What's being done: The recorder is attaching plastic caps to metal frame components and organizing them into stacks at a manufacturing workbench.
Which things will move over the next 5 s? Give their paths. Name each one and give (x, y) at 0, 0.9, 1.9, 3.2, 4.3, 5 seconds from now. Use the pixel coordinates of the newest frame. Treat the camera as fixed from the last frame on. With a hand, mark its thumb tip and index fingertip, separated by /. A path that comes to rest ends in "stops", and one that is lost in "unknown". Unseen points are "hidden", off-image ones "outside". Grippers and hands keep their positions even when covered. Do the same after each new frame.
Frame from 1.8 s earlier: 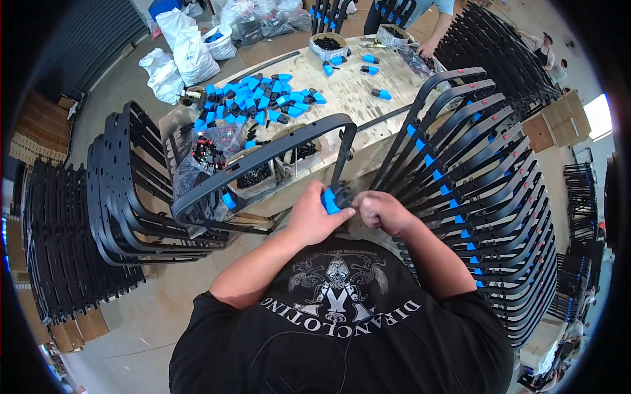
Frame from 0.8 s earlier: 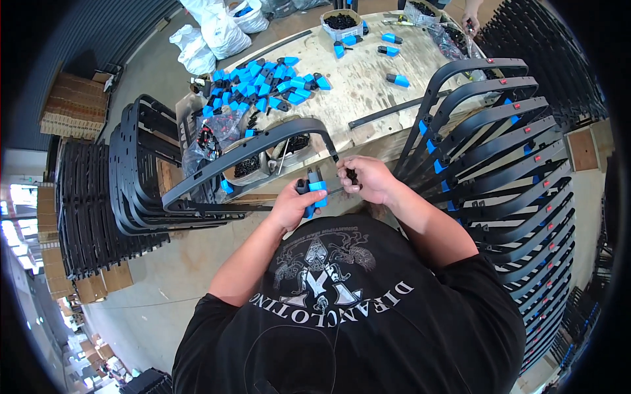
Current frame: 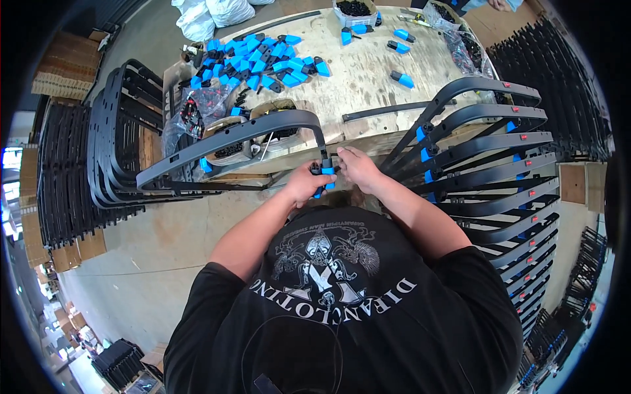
blue and black plastic cap: (328, 174) (326, 165) (323, 155) stops
blue and black plastic cap: (317, 181) (315, 174) (298, 170) (306, 177) (300, 177) hidden
left hand: (335, 178)/(329, 170) (333, 171)/(326, 162) (318, 172)/(312, 172) (311, 152)/(314, 157) (309, 146)/(311, 153) (316, 150)/(317, 154)
right hand: (338, 146)/(340, 160) (333, 142)/(335, 156) (348, 138)/(331, 160) (325, 154)/(336, 152) stops

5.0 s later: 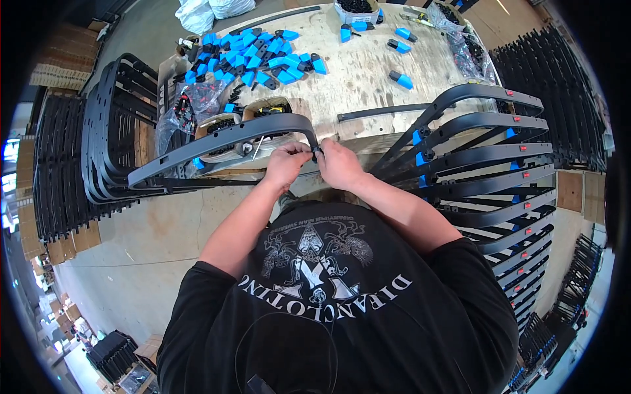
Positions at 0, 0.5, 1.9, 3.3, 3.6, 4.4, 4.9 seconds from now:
black U-shaped metal frame: (227, 136) (220, 138) (204, 144) stops
blue and black plastic cap: hidden hidden (219, 203) (172, 222) (172, 221) (172, 215) (192, 211)
blue and black plastic cap: hidden hidden (225, 200) (191, 214) (204, 171) hidden hidden
left hand: (310, 151)/(310, 155) (309, 149)/(313, 158) (221, 208)/(226, 206) (166, 205)/(170, 200) (169, 205)/(174, 202) (166, 200)/(173, 197) (172, 192)/(175, 190)
right hand: (320, 155)/(327, 152) (321, 155)/(329, 152) (214, 189)/(210, 191) (184, 212)/(189, 209) (197, 167)/(204, 166) (193, 196)/(199, 191) (181, 212)/(192, 210)

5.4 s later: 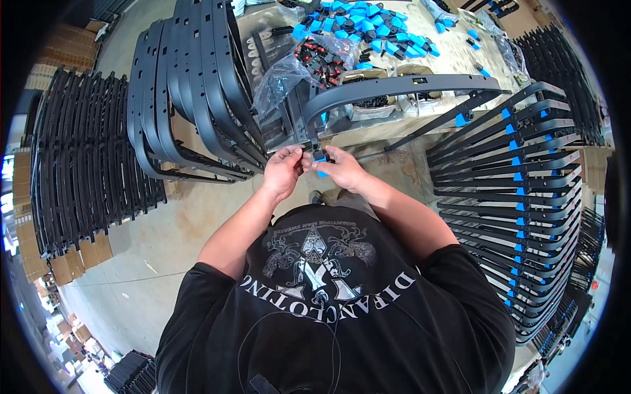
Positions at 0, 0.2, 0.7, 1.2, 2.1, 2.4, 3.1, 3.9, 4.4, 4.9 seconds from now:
blue and black plastic cap: (320, 164) (320, 162) (320, 161) (320, 161) (320, 150) (320, 150) (322, 154) (320, 152) stops
left hand: (298, 149)/(303, 149) (296, 147)/(302, 147) (297, 145)/(303, 146) (308, 146)/(308, 153) (327, 167)/(326, 161) (319, 160)/(314, 158) (312, 149)/(305, 154) stops
right hand: (314, 165)/(316, 154) (313, 163)/(313, 151) (314, 160)/(314, 150) (318, 162)/(316, 155) (338, 156)/(331, 158) (330, 152)/(324, 151) (321, 141)/(322, 151) (320, 136)/(319, 143) (320, 136)/(320, 146) (400, 95)/(407, 92)

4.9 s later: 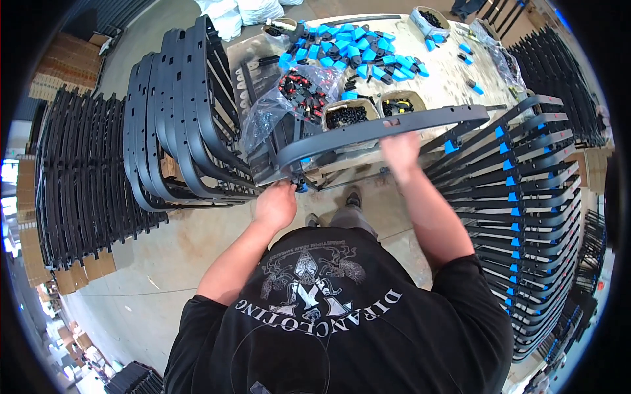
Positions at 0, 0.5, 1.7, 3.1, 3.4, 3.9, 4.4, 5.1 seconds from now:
yellow and black T-handle hex key: (398, 105) (400, 104) (271, 190) (272, 189) (272, 187) stops
silver ratchet wrench: hidden hidden (351, 208) (337, 206) (316, 186) (313, 188) (313, 210) (314, 189)
left hand: (292, 187)/(287, 191) (288, 193)/(285, 198) (279, 182)/(280, 187) (279, 180)/(276, 180) (282, 177)/(280, 179) (289, 178)/(282, 181) (285, 180)/(279, 182) (290, 181)/(283, 184)
right hand: (382, 126)/(390, 122) (404, 120)/(407, 114) (341, 213)/(344, 211) (327, 206)/(330, 205) (316, 193)/(321, 180) (315, 187)/(319, 181) (303, 198)/(306, 200) (311, 193)/(318, 189)

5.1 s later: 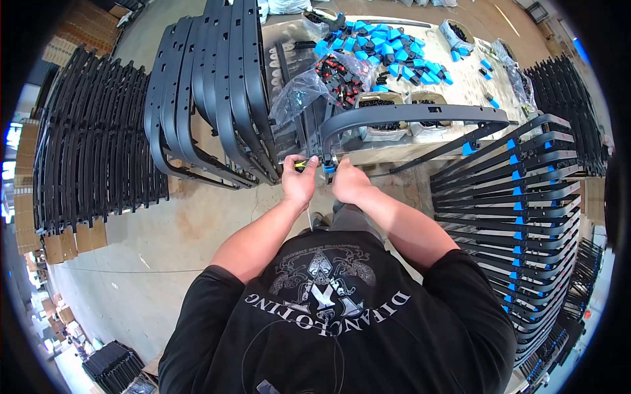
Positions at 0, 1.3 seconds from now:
silver ratchet wrench: (337, 172) (335, 189)

